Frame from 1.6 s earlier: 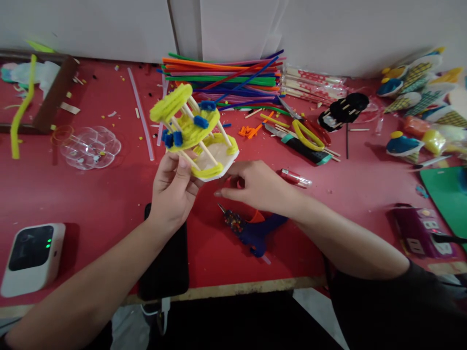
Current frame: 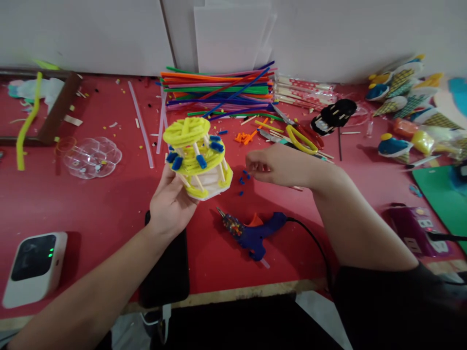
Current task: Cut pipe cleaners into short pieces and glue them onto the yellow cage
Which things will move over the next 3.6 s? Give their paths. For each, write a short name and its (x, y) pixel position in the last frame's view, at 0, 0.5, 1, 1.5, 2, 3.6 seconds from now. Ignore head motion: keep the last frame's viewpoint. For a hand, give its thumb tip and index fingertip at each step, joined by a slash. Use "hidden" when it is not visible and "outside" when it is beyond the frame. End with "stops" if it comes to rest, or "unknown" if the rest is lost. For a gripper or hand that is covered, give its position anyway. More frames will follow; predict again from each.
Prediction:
yellow pipe cleaner cage: (197, 158) (202, 161) (209, 174) (217, 190) (206, 180) (209, 190)
blue hot glue gun: (252, 233) (252, 233) (252, 233) (252, 233) (252, 233) (317, 209)
right hand: (255, 174)/(253, 177) (259, 170)/(253, 177) (257, 175)/(252, 182) (255, 174)/(259, 181) (258, 188)/(257, 190) (289, 214)/(285, 209)

